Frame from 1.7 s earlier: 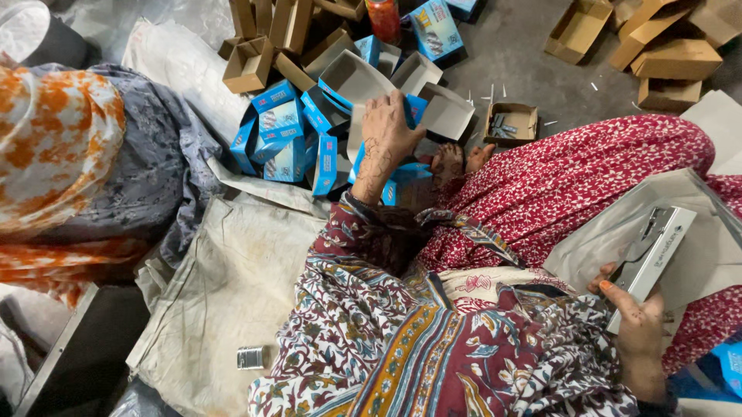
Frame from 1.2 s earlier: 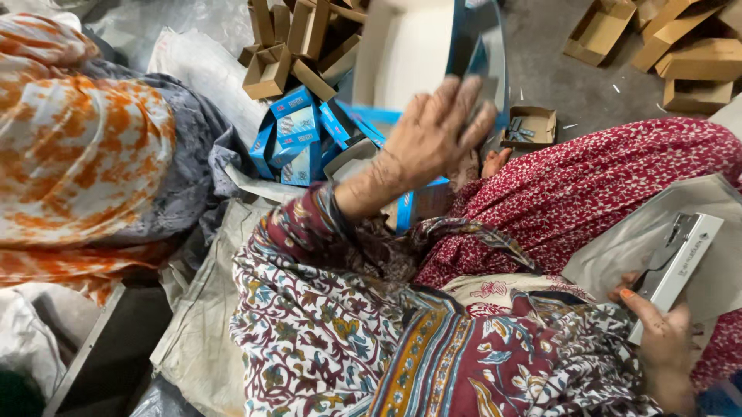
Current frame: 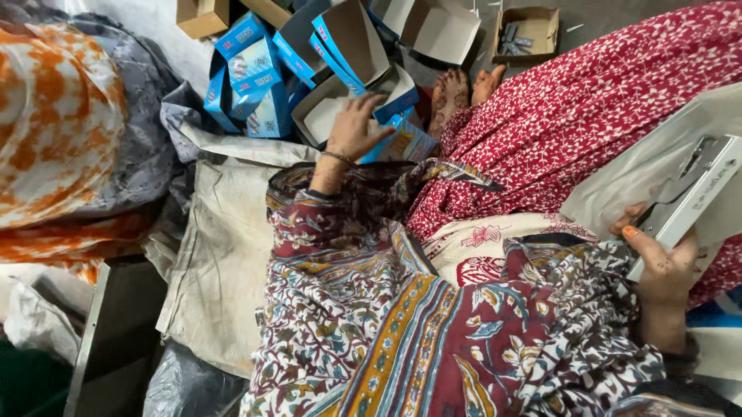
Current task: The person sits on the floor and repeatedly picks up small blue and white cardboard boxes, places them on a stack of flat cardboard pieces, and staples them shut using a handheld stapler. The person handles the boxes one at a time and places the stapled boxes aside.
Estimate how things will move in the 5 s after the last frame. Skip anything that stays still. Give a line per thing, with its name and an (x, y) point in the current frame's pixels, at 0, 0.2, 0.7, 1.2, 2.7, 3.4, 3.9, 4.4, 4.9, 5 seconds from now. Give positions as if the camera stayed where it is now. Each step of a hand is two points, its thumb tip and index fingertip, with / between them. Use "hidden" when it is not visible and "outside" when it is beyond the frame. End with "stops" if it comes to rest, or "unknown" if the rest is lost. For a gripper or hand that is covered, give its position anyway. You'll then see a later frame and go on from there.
silver handheld stapler: (689, 199) (687, 196) (677, 200) (673, 202) (643, 220) (689, 221) (730, 262) (691, 263) (689, 258) (694, 261)
small blue printed box: (402, 141) (413, 131) (420, 129) (417, 134) outside hidden hidden hidden hidden hidden
blue and white folding cardboard box: (655, 174) (655, 174) (655, 174) (655, 174) (655, 174) (655, 174) (655, 174) (655, 174) (686, 231) (678, 214)
left hand: (389, 125)/(379, 90) (408, 141)/(395, 106) (408, 141)/(402, 104) (422, 140)/(423, 98) outside (446, 61)/(468, 25) (627, 224)/(694, 178) (617, 261)/(681, 227) (631, 212)/(670, 165) (622, 181)/(648, 152)
right hand: (631, 231)/(639, 214) (628, 229)/(639, 211) (626, 231)/(646, 200) (622, 232)/(645, 199) (601, 247)/(608, 238) (639, 248)/(656, 227) (691, 263)/(724, 252) (649, 260)/(688, 253) (647, 260)/(695, 252) (650, 261)/(709, 256)

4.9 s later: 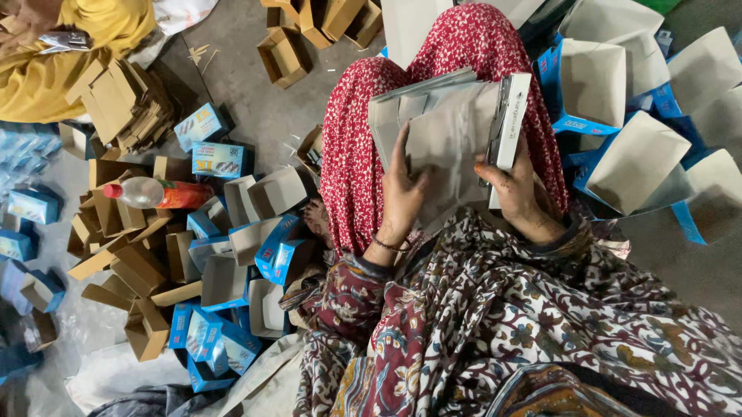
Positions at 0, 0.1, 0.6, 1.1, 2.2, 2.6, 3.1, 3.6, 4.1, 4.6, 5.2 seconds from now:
silver handheld stapler: (507, 132) (507, 132) (452, 149) hidden (532, 190) (489, 170) (473, 176) (510, 150) (430, 191) (412, 216) (403, 213)
blue and white folding cardboard box: (450, 148) (431, 149) (350, 177) (433, 204) (407, 214) (369, 199) (347, 202) (329, 195) (335, 212) (346, 217) (351, 220)
left hand: (425, 170)/(401, 131) (391, 170)/(378, 144) (319, 206)/(295, 191) (393, 210)/(367, 159) (361, 194)/(387, 154) (306, 184)/(341, 145) (279, 192)/(311, 152) (262, 216)/(285, 163) (316, 272)/(321, 197) (349, 279)/(337, 207) (359, 279)/(342, 200)
right hand: (482, 169)/(497, 130) (481, 170)/(500, 127) (458, 185)/(472, 133) (478, 161)/(471, 131) (394, 177)/(402, 165) (463, 180)/(467, 140) (471, 203)/(480, 156) (521, 191)/(524, 156) (480, 219)/(421, 209) (454, 274)/(416, 250) (439, 262)/(417, 253)

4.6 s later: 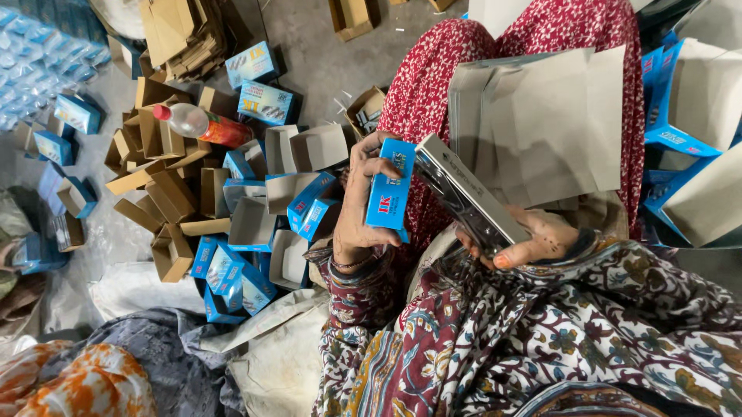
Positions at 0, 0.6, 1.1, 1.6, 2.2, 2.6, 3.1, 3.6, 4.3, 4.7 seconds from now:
silver handheld stapler: (470, 197) (456, 193) (460, 225) (454, 226) (517, 136) (531, 143) (555, 158) (596, 182) stops
blue and white folding cardboard box: (392, 189) (396, 192) (398, 177) (400, 177) (342, 160) (469, 159) (465, 198) (464, 209) (466, 225) (393, 184)
left hand: (396, 248)/(395, 173) (404, 250)/(401, 167) (395, 236)/(403, 149) (396, 238)/(407, 153) (327, 181)/(287, 137) (452, 226)/(377, 159) (435, 210)/(428, 153) (428, 168)/(441, 167) (412, 183)/(453, 178) (329, 176)/(371, 135)
right hand: (501, 266)/(462, 234) (482, 252)/(460, 238) (508, 279)/(456, 243) (485, 281)/(466, 266) (504, 193)/(530, 135) (528, 180)/(554, 124) (516, 165)/(489, 146) (481, 163)/(465, 142) (459, 180)/(461, 172) (665, 222)/(674, 206)

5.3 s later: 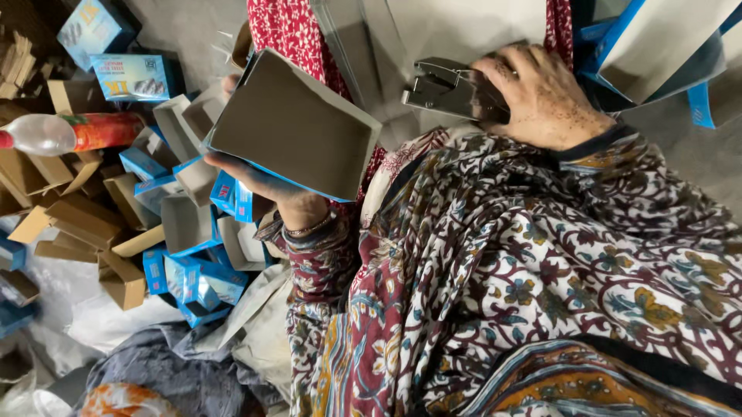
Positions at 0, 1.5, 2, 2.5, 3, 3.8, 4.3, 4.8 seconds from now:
silver handheld stapler: (461, 93) (405, 144) (403, 127) (419, 167) (418, 175) (483, 98) outside outside
blue and white folding cardboard box: (296, 125) (304, 150) (326, 140) (327, 127) (333, 120) (256, 35) outside hidden
blue and white folding cardboard box: (470, 35) (470, 35) (470, 35) (470, 35) (470, 35) (470, 35) (470, 35) outside
left hand: (205, 156)/(239, 87) (319, 230)/(305, 132) (353, 215)/(327, 118) (336, 214)/(322, 78) (345, 206)/(330, 76) (230, 59)/(232, 4) (460, 80)/(460, 10) (472, 74)/(463, 4)
right hand: (480, 138)/(484, 68) (467, 196)/(418, 162) (446, 186)/(420, 172) (481, 206)/(423, 187) (464, 215)/(434, 207) (475, 173)/(429, 138) (539, 67)/(543, 10) (522, 66)/(534, 17)

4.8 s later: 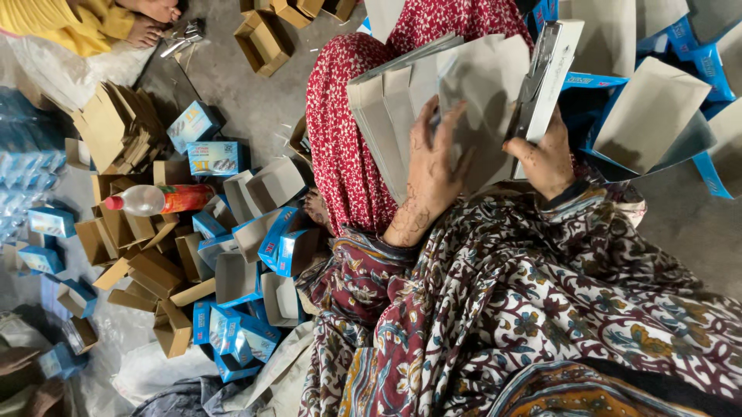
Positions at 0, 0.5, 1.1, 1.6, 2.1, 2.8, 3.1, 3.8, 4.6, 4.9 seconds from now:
silver handheld stapler: (540, 90) (424, 146) hidden hidden hidden (445, 186) (437, 189) (426, 201) (411, 192) (409, 199)
blue and white folding cardboard box: (470, 104) (272, 155) (408, 187) (408, 190) (398, 211) (323, 208) (324, 215) (319, 219) (343, 210) (338, 211)
left hand: (468, 150)/(452, 102) (231, 193)/(195, 191) (364, 179)/(334, 143) (353, 150)/(349, 131) (333, 200)/(340, 152) (269, 216)/(298, 165) (254, 229)/(281, 169) (324, 271)/(315, 198) (361, 267)/(343, 195) (352, 259)/(339, 184)
right hand: (510, 144)/(515, 108) (453, 173)/(450, 131) (435, 137)/(427, 122) (384, 159)/(377, 125) (369, 165)/(379, 153) (469, 191)/(448, 152) (466, 197)/(443, 157) (493, 246)/(425, 217) (447, 246)/(424, 236) (445, 254)/(411, 236)

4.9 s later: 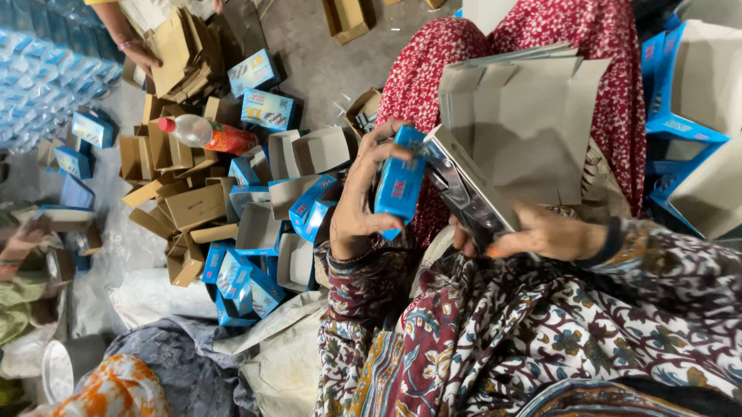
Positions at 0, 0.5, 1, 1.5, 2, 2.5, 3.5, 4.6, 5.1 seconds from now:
silver handheld stapler: (467, 189) (457, 216) (464, 196) hidden hidden hidden hidden hidden (500, 176)
blue and white folding cardboard box: (401, 180) (395, 167) (341, 143) (463, 133) (489, 183) (498, 181) (488, 186) (475, 196) (408, 183)
left hand: (404, 231)/(408, 153) (386, 221)/(404, 142) (353, 186)/(315, 118) (455, 202)/(369, 151) (451, 172)/(447, 123) (445, 180)/(461, 134) (442, 159)/(448, 130) (427, 174)/(449, 129) (343, 164)/(385, 118)
right hand: (490, 254)/(459, 227) (489, 268)/(465, 253) (485, 241)/(465, 186) (527, 149)/(536, 90) (516, 145)/(520, 120) (536, 116)/(514, 111) (546, 140)/(545, 133) (464, 152)/(475, 138) (528, 150)/(522, 130)

